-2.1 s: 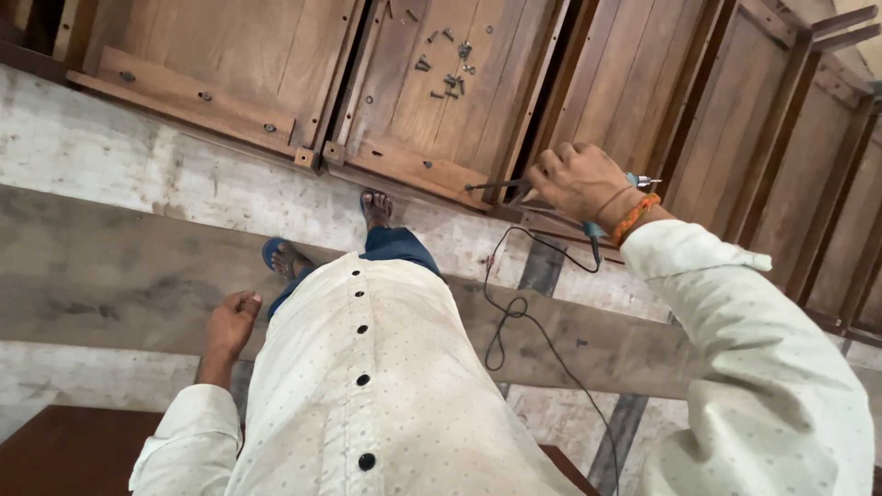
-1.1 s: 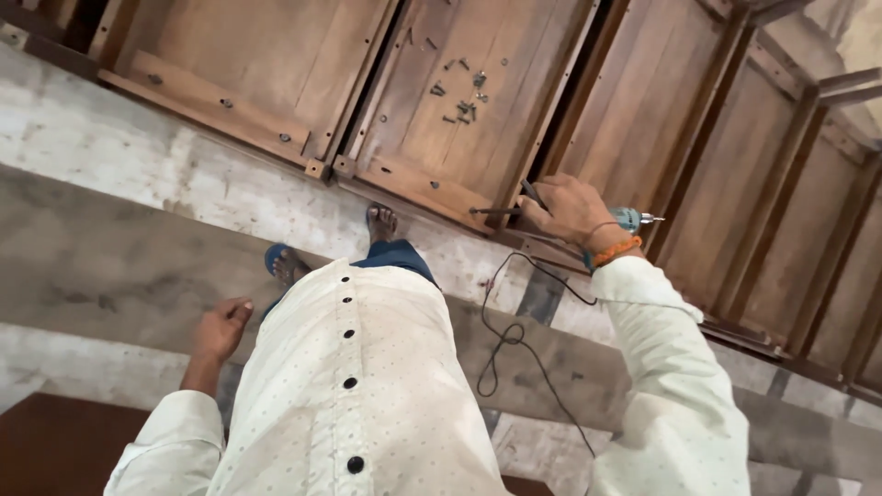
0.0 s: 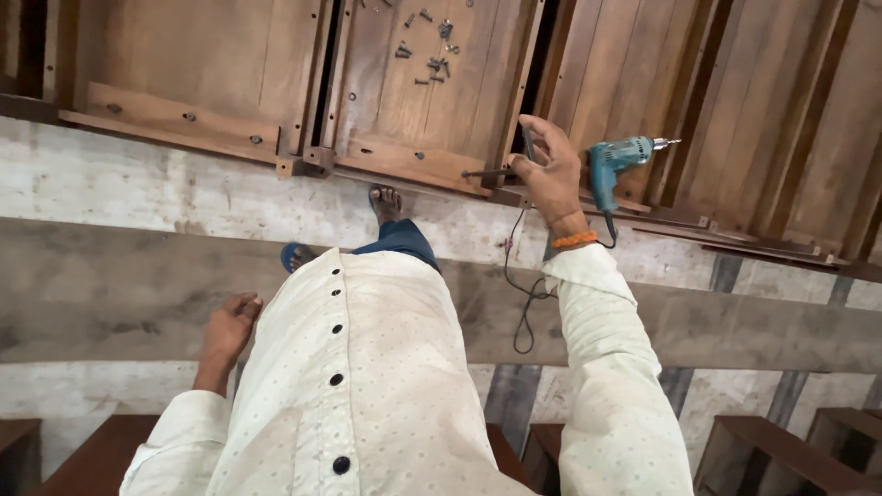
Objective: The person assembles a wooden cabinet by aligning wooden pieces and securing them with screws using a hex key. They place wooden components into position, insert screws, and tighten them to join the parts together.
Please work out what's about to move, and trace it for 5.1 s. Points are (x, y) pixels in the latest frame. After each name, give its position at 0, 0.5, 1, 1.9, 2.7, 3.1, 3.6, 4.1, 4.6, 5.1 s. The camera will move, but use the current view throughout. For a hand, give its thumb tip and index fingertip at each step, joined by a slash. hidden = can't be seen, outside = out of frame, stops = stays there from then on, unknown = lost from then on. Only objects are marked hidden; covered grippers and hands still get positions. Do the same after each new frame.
black T-handle hex key: (507, 171) (511, 167) (506, 168) (520, 160) (478, 186) (366, 236) (298, 276) (298, 327) (306, 388) (315, 366)
left hand: (257, 301)/(252, 295) (251, 301)/(246, 295) (256, 301)/(250, 295) (259, 304)/(254, 298) (295, 283)/(278, 265) (337, 267)/(343, 242) (297, 315)/(294, 313) (320, 357)/(312, 364) (348, 423)/(335, 421) (346, 407)/(332, 401)
right hand: (512, 158)/(522, 119) (519, 154)/(528, 117) (516, 153)/(529, 120) (534, 139)/(559, 121) (514, 141)/(500, 162) (464, 207)/(471, 190) (488, 227)/(504, 207) (459, 68)/(457, 69) (441, 25)/(451, 22) (438, 41)/(441, 35)

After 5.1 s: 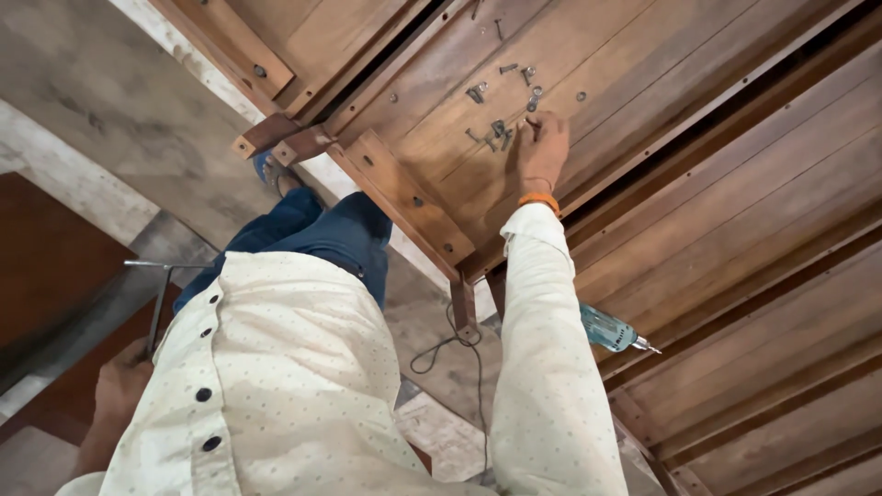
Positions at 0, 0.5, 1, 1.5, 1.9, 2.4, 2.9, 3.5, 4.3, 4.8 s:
black T-handle hex key: (161, 293) (173, 293) (174, 296) (83, 244) (185, 141) (132, 141) (116, 121) (151, 128) (198, 166) (91, 250)
dark metal bolt with washer: hidden (502, 129) (498, 124) (487, 128) (276, 227) (177, 232) (154, 224) (152, 229) (364, 254) (404, 179)
left hand: (150, 357)/(149, 337) (167, 351)/(164, 334) (169, 353)/(167, 335) (119, 291)/(119, 290) (160, 226)/(187, 204) (134, 241)/(157, 238) (117, 223)/(143, 224) (126, 226)/(143, 207) (166, 229)/(179, 214) (108, 298)/(123, 312)
right hand: (524, 121)/(532, 119) (503, 132)/(509, 121) (494, 124)/(502, 118) (494, 120)/(497, 117) (289, 216)/(290, 211) (227, 253)/(230, 229) (177, 261)/(198, 231) (158, 254)/(169, 231) (353, 266)/(366, 252) (413, 181)/(414, 175)

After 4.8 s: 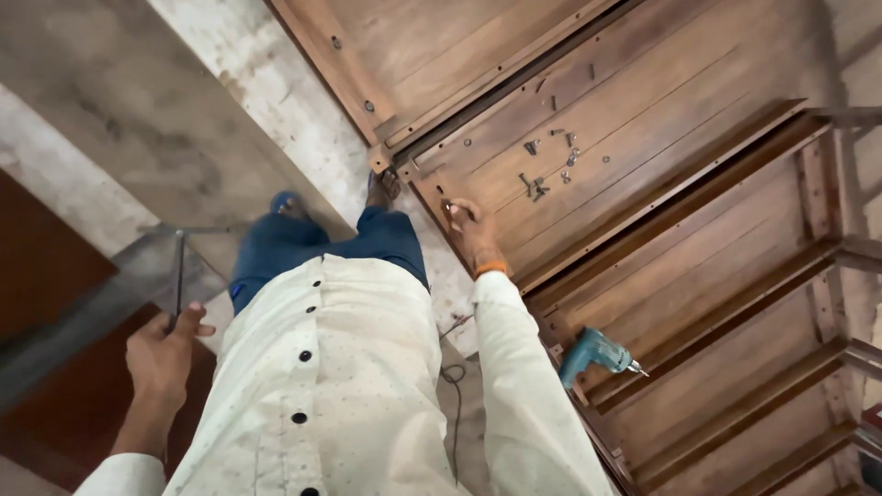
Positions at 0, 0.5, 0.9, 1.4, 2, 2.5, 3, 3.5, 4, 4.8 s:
black T-handle hex key: (179, 262) (204, 316) (214, 311) (220, 309) (231, 308) (231, 306) (234, 303) (236, 303) (241, 299) (243, 297)
dark metal bolt with washer: (446, 205) (432, 184) (428, 186) (432, 182) hidden hidden hidden hidden hidden hidden
left hand: (197, 309)/(201, 325) (216, 359)/(216, 370) (223, 348)/(229, 362) (229, 349)/(236, 366) (235, 349)/(237, 363) (234, 349)/(239, 362) (237, 348)/(237, 358) (240, 345)/(244, 357) (243, 343)/(243, 354) (244, 337)/(239, 350)
right hand: (456, 207)/(453, 203) (437, 188)/(434, 186) (430, 183)/(431, 178) (440, 189)/(438, 179) (435, 194)/(435, 183) (437, 196)/(431, 185) (434, 195)/(435, 182) (440, 196)/(436, 185) stops

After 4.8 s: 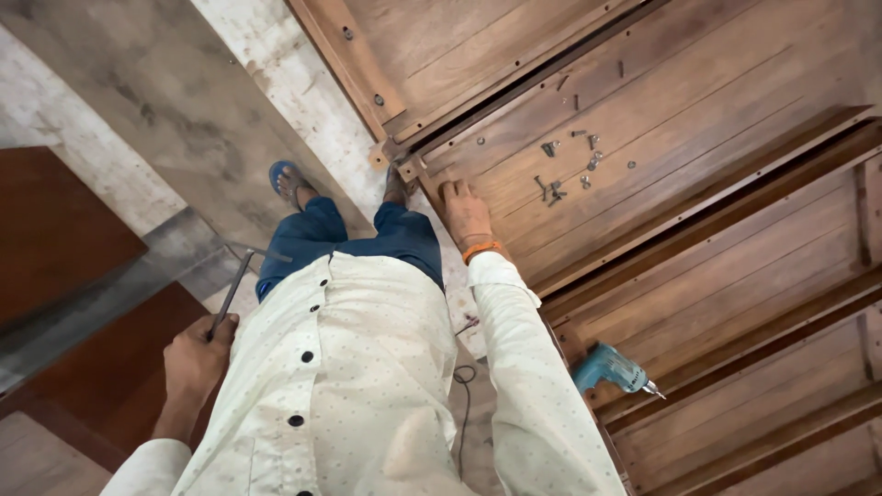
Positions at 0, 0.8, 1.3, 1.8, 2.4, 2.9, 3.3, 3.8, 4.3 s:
black T-handle hex key: (237, 278) (335, 262) (462, 327) (471, 269) (457, 259) (440, 249) (421, 242) (422, 224) (426, 227)
dark metal bolt with washer: hidden (452, 196) (452, 196) (452, 196) (424, 198) (418, 195) (410, 193) (414, 199) hidden
left hand: (233, 318)/(229, 330) (305, 281)/(303, 271) (419, 310)/(421, 297) (408, 201)/(403, 189) (417, 190)/(405, 184) (425, 189)/(407, 182) (422, 189)/(413, 186) (431, 198)/(431, 194) (438, 228)/(440, 198)
right hand: (445, 199)/(445, 188) (458, 237)/(452, 227) (481, 341)/(476, 331) (499, 309)/(502, 303) (482, 299)/(488, 296) (467, 300)/(466, 285) (450, 306)/(433, 277) (436, 259)/(435, 229) (449, 240)/(472, 209)

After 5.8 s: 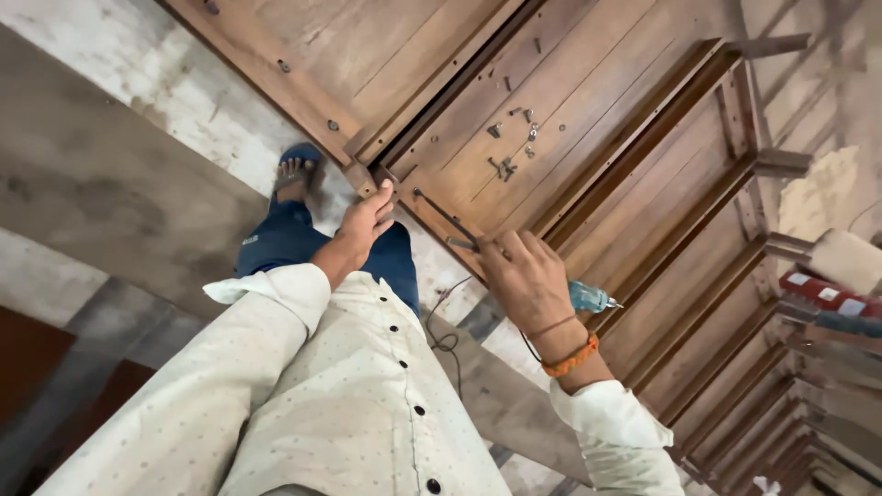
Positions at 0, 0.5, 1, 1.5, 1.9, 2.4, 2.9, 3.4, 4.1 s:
left hand: (385, 184)/(390, 187) (395, 210)/(392, 203) (396, 210)/(391, 201) (399, 211)/(390, 201) (379, 213)/(389, 207) (386, 212)/(387, 211) (390, 219)/(392, 215) (383, 219)/(388, 215) (380, 212)/(380, 207)
right hand: (482, 259)/(481, 242) (477, 245)/(498, 215) (499, 250)/(480, 224) (499, 249)/(532, 205) (515, 243)/(493, 217) (516, 249)/(508, 235) (491, 259)/(516, 223) (499, 258)/(480, 238) (509, 260)/(510, 222)

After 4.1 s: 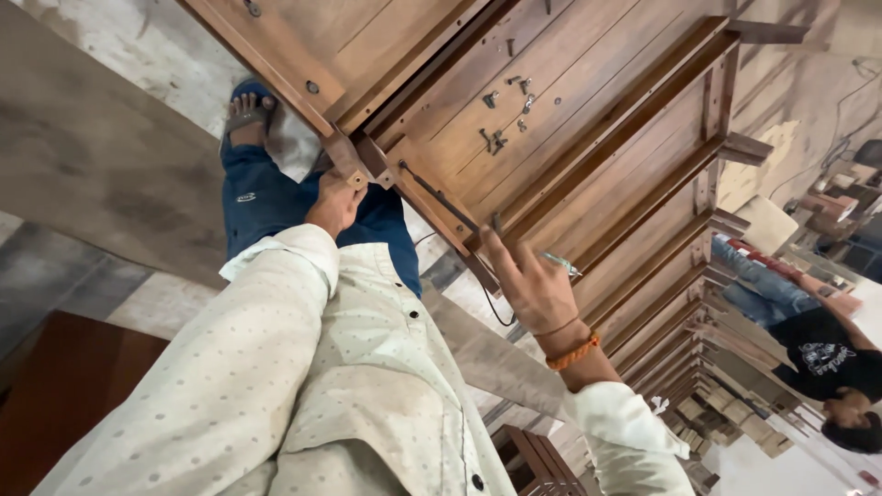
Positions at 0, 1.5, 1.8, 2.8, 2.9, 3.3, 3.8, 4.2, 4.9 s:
black T-handle hex key: (458, 214) (467, 226) stops
dark metal bolt with washer: (402, 164) (417, 173) (418, 171) (423, 165) (423, 167) (427, 171) (427, 167) (420, 170) (416, 172)
left hand: (351, 171)/(352, 164) (353, 173)/(359, 169) (360, 169)/(362, 168) (359, 168)/(360, 163) (359, 174)/(366, 169) (351, 173)/(360, 168) (359, 169)/(358, 161) (370, 172)/(361, 160) (368, 177)/(372, 166)
right hand: (497, 254)/(503, 215) (487, 264)/(507, 232) (509, 262)/(496, 232) (505, 259)/(518, 230) (511, 265)/(509, 234) (526, 253)/(520, 235) (486, 244)/(519, 217) (501, 262)/(498, 227) (500, 257)/(524, 241)

